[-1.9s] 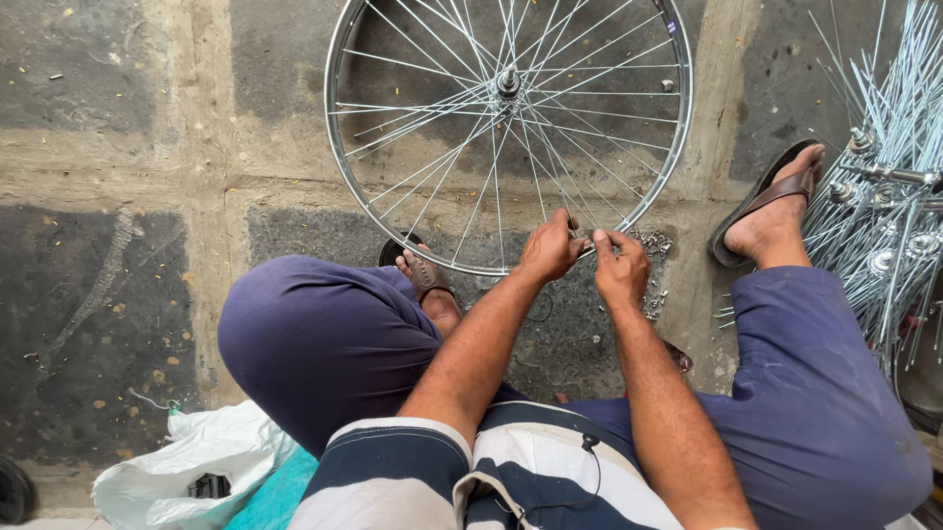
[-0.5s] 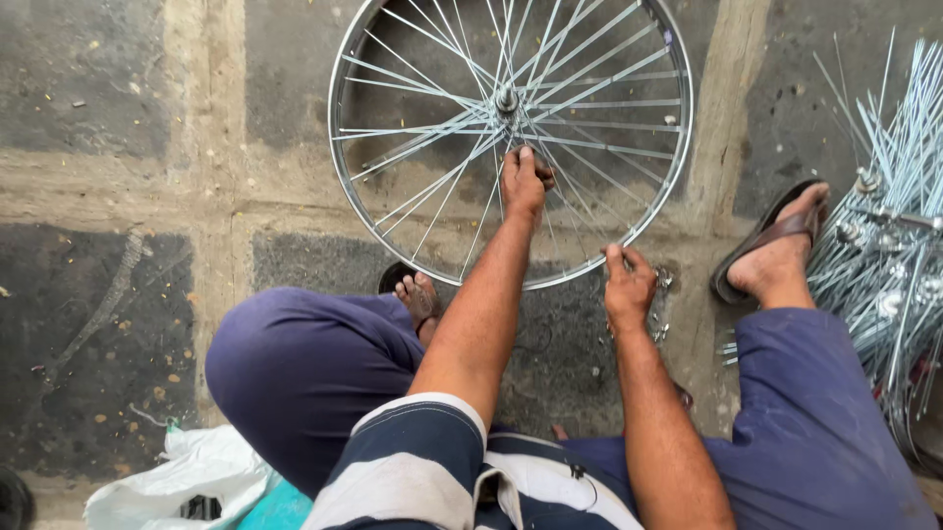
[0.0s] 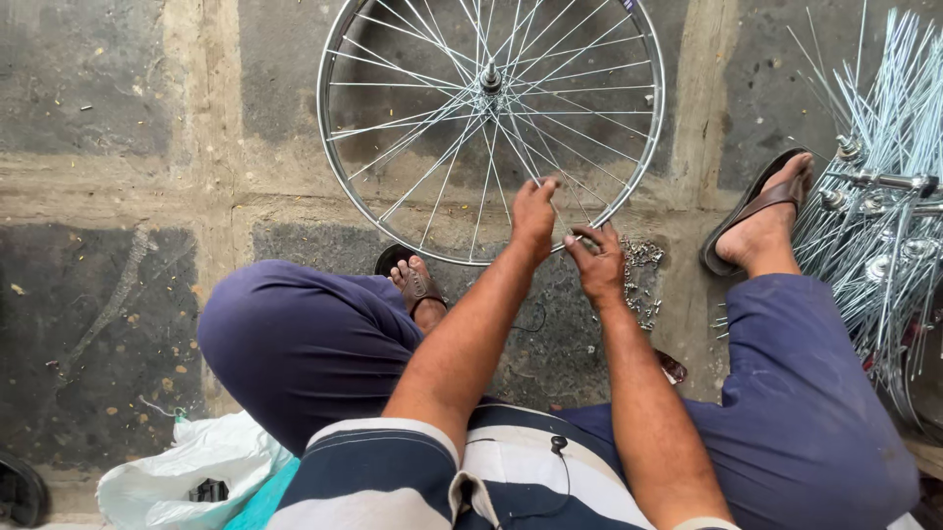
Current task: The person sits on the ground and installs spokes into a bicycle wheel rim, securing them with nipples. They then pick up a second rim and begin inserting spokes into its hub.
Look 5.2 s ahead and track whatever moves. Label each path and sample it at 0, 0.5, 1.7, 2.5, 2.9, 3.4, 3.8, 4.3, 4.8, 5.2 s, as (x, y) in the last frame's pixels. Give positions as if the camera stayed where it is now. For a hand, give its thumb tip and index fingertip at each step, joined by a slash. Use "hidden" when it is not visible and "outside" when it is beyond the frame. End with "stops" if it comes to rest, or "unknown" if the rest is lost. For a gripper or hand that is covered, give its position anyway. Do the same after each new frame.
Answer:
silver spoked bicycle wheel: (491, 85) (508, 106) (521, 116) (515, 105) stops
left hand: (551, 180)/(557, 179) (569, 240)/(556, 237) (598, 238)/(591, 235) (588, 245)/(589, 238) (593, 249)/(596, 246) (591, 248)/(593, 242) (589, 248)/(595, 246) (592, 239)/(580, 236) stops
right hand: (571, 235)/(575, 227) (628, 270)/(621, 264) (652, 270)/(657, 269) (652, 247)/(655, 248) (604, 253)/(607, 244) (604, 256)/(605, 248) (606, 256)/(608, 252) (596, 271)/(613, 264) stops

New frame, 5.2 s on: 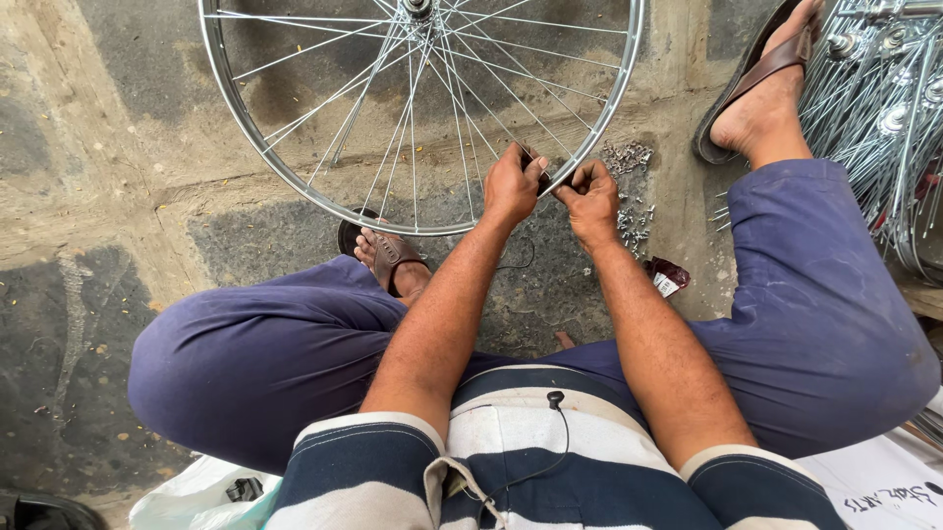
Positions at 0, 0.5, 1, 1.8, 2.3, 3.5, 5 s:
left hand: (542, 158)/(530, 161) (547, 176)/(527, 156) (547, 177)/(524, 149) (546, 174)/(519, 146) (547, 174)/(521, 141) (494, 173)/(490, 134) (542, 163)/(532, 159)
right hand: (553, 188)/(574, 180) (552, 188)/(553, 183) (622, 188)/(628, 181) (657, 200)/(655, 197) (635, 204)/(639, 202) (582, 161)/(590, 152) (547, 187)/(551, 180)

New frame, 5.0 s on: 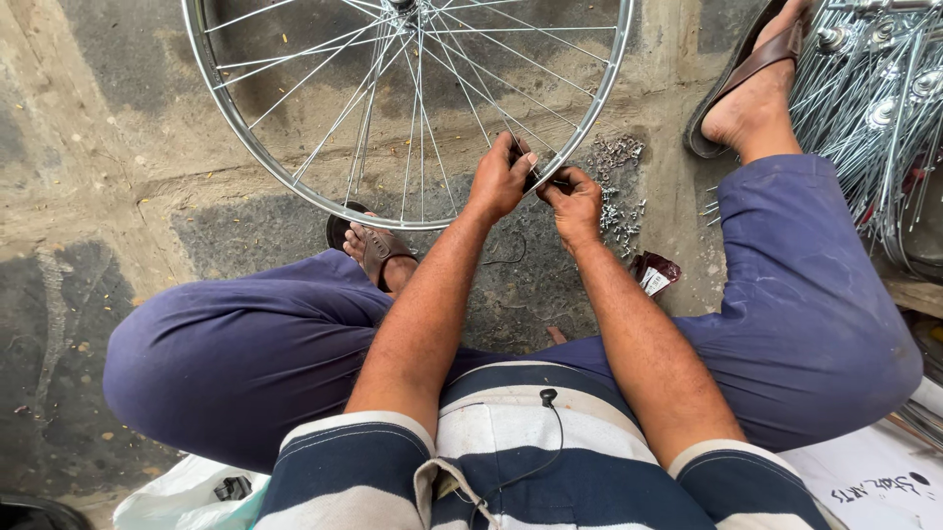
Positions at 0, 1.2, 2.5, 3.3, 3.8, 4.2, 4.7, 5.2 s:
silver spoked bicycle wheel: (405, 7) outside (424, 2) outside (429, 2) outside outside outside
left hand: (534, 156)/(524, 152) (533, 168)/(513, 149) (547, 169)/(532, 148) (547, 167)/(537, 144) (553, 165)/(539, 145) (565, 161)/(538, 151) (413, 84)/(422, 102) (448, 106)/(438, 104)
right hand: (538, 181)/(543, 175) (622, 163)/(629, 162) (619, 182)/(622, 190) (627, 149)/(631, 148) (573, 164)/(575, 156) (582, 160)/(591, 147) (607, 148)/(616, 141) (607, 151)/(616, 138)

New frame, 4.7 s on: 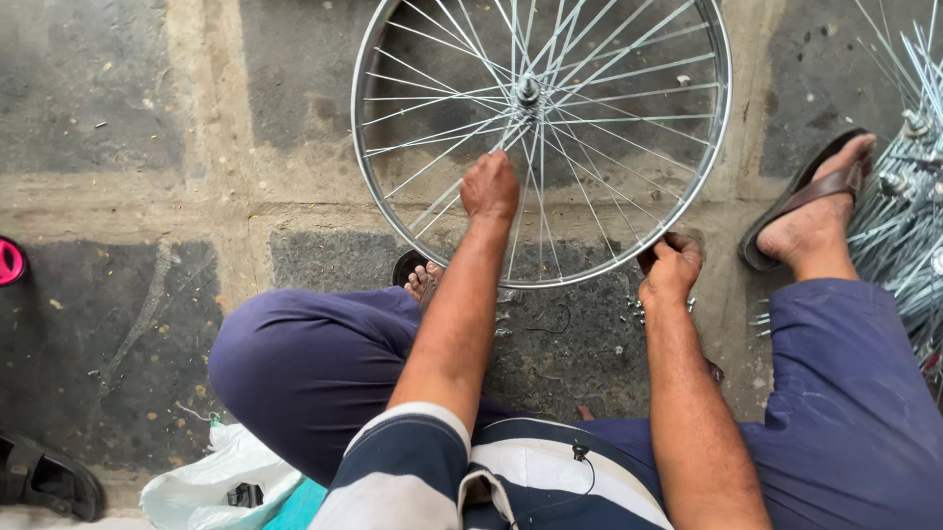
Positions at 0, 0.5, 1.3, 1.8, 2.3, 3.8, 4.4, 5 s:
left hand: (497, 159)/(501, 174) (523, 181)/(514, 178) (594, 245)/(579, 242) (602, 231)/(592, 226) (603, 232)/(592, 229) (611, 243)/(595, 219) (611, 240)/(601, 232) (605, 254)/(601, 247)
right hand: (658, 239)/(668, 234) (658, 242)/(668, 233) (647, 225)/(657, 225) (608, 256)/(629, 253) (611, 254)/(627, 249) (611, 260)/(615, 253) (614, 260)/(618, 253) (605, 263)/(615, 252)

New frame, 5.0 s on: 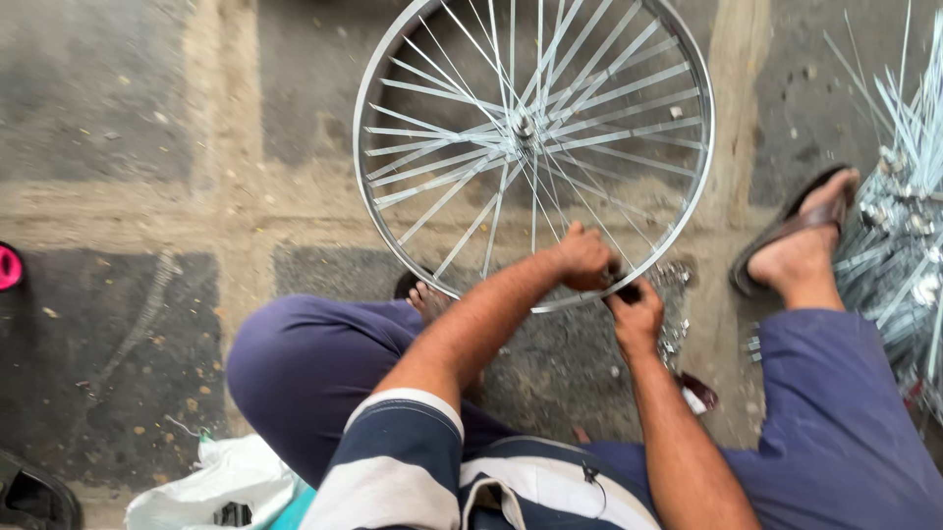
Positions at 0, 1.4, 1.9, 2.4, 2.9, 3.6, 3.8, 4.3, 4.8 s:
silver spoked bicycle wheel: (529, 132) (532, 128) (536, 120) (532, 129) (529, 137) (507, 136) stops
left hand: (605, 283)/(601, 276) (616, 271)/(604, 271) (621, 268)/(609, 269) (578, 239)/(560, 218) (596, 257)/(584, 260) (598, 270)/(588, 257) stops
right hand: (606, 292)/(615, 282) (613, 285)/(621, 278) (618, 285)/(625, 278) (631, 262)/(630, 271) (637, 258)/(640, 266) (674, 286)/(683, 286) (678, 285)/(683, 287) (678, 285)/(682, 281) (676, 290)/(676, 288)

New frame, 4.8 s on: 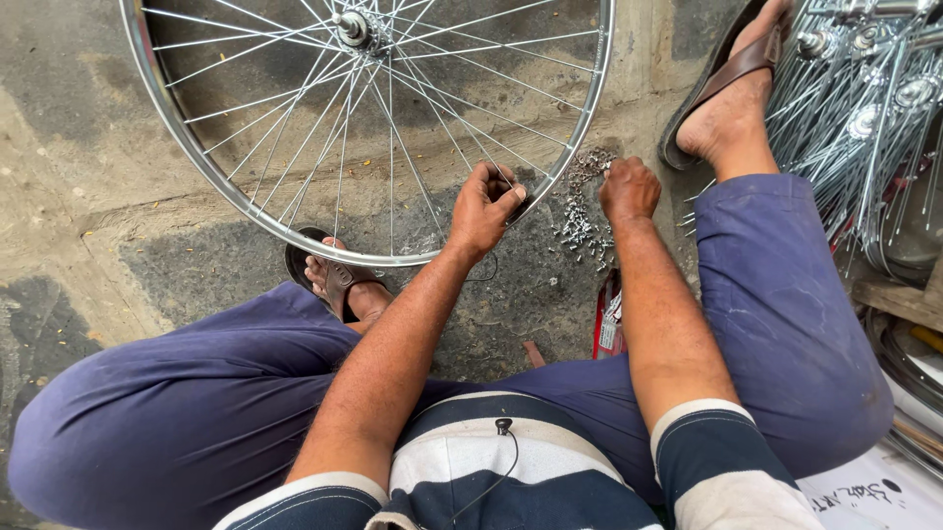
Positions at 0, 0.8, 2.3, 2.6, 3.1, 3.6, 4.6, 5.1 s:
silver spoked bicycle wheel: (362, 35) (361, 32) (381, 27) (375, 27) (375, 31) (371, 34) (392, 27) (396, 15)
left hand: (520, 190)/(510, 178) (520, 178)/(510, 168) (539, 188)/(523, 171) (540, 185)/(520, 166) (537, 196)/(516, 176) (534, 198)/(508, 183) (549, 179)/(515, 167) (552, 182)/(557, 178)
right hand: (617, 177)/(617, 174) (585, 174)/(585, 167) (543, 201)/(547, 195) (605, 187)/(608, 179) (623, 174)/(623, 177) (623, 170)/(627, 166) (566, 193)/(576, 189) (554, 208)/(560, 200)

